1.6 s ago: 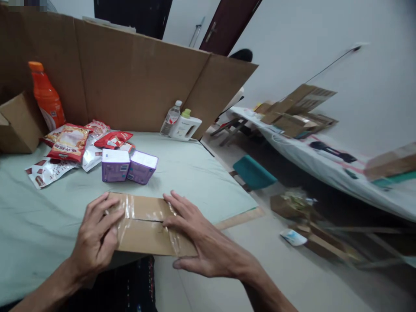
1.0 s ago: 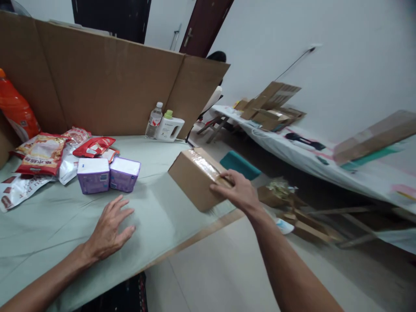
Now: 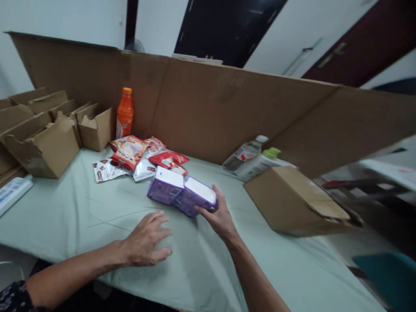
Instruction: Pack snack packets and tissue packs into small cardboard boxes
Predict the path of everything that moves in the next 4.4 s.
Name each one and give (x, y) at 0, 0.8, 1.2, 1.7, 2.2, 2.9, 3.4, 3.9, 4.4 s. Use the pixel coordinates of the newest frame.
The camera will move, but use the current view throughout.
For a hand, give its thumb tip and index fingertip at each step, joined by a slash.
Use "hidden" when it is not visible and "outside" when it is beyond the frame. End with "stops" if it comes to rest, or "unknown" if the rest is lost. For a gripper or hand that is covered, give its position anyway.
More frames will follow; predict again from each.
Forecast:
cardboard box with taped flaps: (47, 146) (49, 151) (89, 223) (111, 225) (106, 241) (107, 225) (111, 219) (108, 235) (114, 221)
purple tissue pack: (166, 185) (166, 185) (160, 184) (164, 184) (121, 208) (87, 215) stops
purple tissue pack: (197, 197) (197, 197) (197, 197) (197, 197) (197, 197) (197, 197) (183, 189) (102, 208) (128, 217)
left hand: (166, 251)/(171, 234) (39, 150)/(40, 149) (27, 225)/(39, 234) (55, 234)/(67, 244) (60, 234)/(69, 244) (58, 246)/(67, 243) (63, 237)/(72, 232) (65, 239)/(75, 231) (68, 238)/(75, 231)
right hand: (191, 202)/(209, 183) (183, 195)/(189, 180) (165, 190)/(162, 172) (163, 188)/(159, 169) (138, 233)/(137, 174) (118, 206)/(114, 188) (183, 188)/(186, 177) (102, 218)/(122, 179) (128, 226)/(133, 213)

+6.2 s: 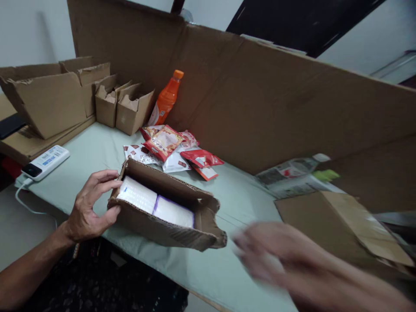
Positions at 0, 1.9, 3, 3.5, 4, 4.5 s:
cardboard box with taped flaps: (166, 210) (152, 204) (320, 206) (297, 206) stops
left hand: (116, 202)/(122, 187) (125, 191)/(143, 179) (165, 214)/(173, 209) (197, 241)/(215, 236) unknown
right hand: (234, 247)/(214, 233) (175, 249)/(175, 196) (323, 212)/(338, 212) (182, 201)/(180, 195) (177, 203)/(176, 198) (177, 202)/(177, 196)

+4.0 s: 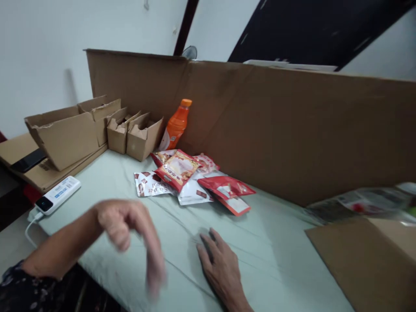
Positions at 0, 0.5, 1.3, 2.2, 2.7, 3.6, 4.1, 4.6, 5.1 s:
brown cardboard box with flaps: (144, 137) (146, 135) (199, 264) (191, 257) (192, 255) (193, 249) (192, 249) (192, 255) (193, 251)
red snack packet: (226, 186) (226, 186) (226, 186) (226, 186) (258, 200) (304, 260) stops
red and cream snack packet: (177, 170) (177, 170) (177, 170) (177, 170) (177, 170) (177, 170) (177, 170) (177, 170) (168, 174)
white snack pouch with brown print: (194, 192) (194, 192) (194, 192) (194, 192) (194, 192) (191, 184) (245, 234) (300, 226) (250, 216)

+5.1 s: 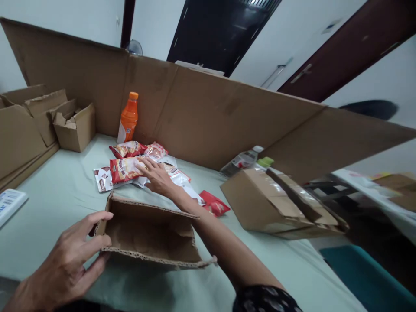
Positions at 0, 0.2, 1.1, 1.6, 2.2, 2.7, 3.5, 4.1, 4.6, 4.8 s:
brown cardboard box with flaps: (153, 232) (152, 226) (159, 243) (160, 231) (159, 237) (158, 239) (157, 242) (158, 227) (157, 234) (157, 227)
red and cream snack packet: (127, 169) (130, 167) (139, 238) (153, 242) (153, 242) (153, 242) (153, 242) (153, 242) hidden hidden
white snack pouch with brown print: (188, 191) (188, 191) (188, 191) (181, 187) hidden hidden (148, 222) (158, 228) hidden hidden
left hand: (98, 244)/(110, 248) (97, 239)/(108, 245) (107, 243)/(125, 237) (114, 247)/(133, 244) (115, 245)/(130, 244) (112, 246)/(122, 248) (114, 252)/(121, 254) (111, 245)/(121, 246) (119, 226)/(131, 216) (116, 222)/(130, 216)
right hand: (148, 183)/(137, 167) (143, 171)/(135, 165) (159, 239)/(153, 242) (191, 186)/(192, 181) (174, 197)/(177, 197) unknown

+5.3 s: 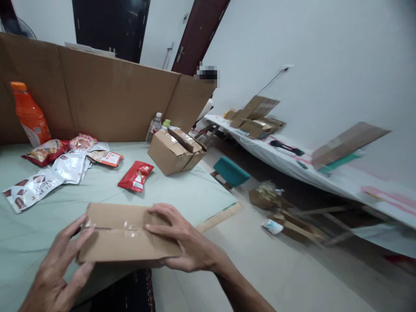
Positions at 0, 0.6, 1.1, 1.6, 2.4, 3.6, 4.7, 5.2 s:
brown cardboard box with flaps: (130, 234) (212, 176) (201, 180) stops
brown cardboard box with flaps: outside outside outside outside hidden (73, 249) (65, 268) (62, 244)
red snack packet: (135, 176) (135, 176) (135, 176) (110, 183) (112, 178) (107, 178) (74, 257) (92, 249)
left hand: (84, 259)/(94, 231) (105, 246)/(112, 231) (73, 255)/(81, 236) outside unknown
right hand: (159, 267)/(143, 229) (222, 180)/(225, 176) (142, 206)/(143, 194) (107, 208)/(104, 196) (113, 195)/(110, 187) (119, 178)/(115, 178) (93, 250)/(86, 254) (100, 170)/(91, 169)

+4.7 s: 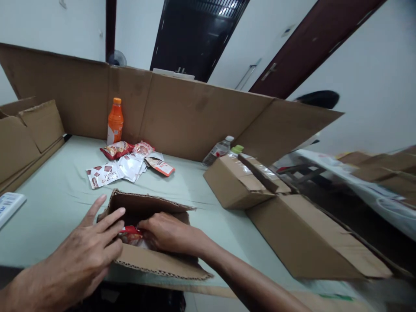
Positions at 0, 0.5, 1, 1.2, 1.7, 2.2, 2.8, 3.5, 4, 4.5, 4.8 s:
brown cardboard box with flaps: (150, 236) (150, 219) (147, 204) (149, 208) (149, 225) (148, 232) (149, 238) (147, 239) (151, 232) (147, 226) (151, 223)
red snack packet: (131, 234) (148, 236) stops
white snack pouch with brown print: (131, 166) (131, 166) (131, 166) (126, 166) (145, 170) (166, 213) (150, 225) stops
white snack pouch with brown print: (104, 175) (104, 175) (104, 175) (104, 175) (104, 175) (104, 175) (104, 175) (99, 171) (154, 205) (150, 218) (150, 218)
left hand: (109, 254)/(120, 250) (120, 236)/(123, 242) (119, 224)/(124, 234) (121, 227)/(122, 236) (106, 244)/(122, 239) (104, 240)/(120, 237) (105, 253)/(118, 251) (119, 243)/(124, 246) (110, 245)/(125, 243) (104, 236)/(119, 224) (107, 229)/(119, 218)
right hand: (147, 237)/(139, 237) (158, 172)/(150, 168) (139, 171)/(133, 172) (133, 174)/(126, 173) (154, 163)/(149, 165) (204, 216)/(180, 209) (145, 192)/(134, 194) (112, 173)/(108, 175) (197, 227)/(167, 225) (172, 214)/(155, 209) (176, 194)/(167, 192)

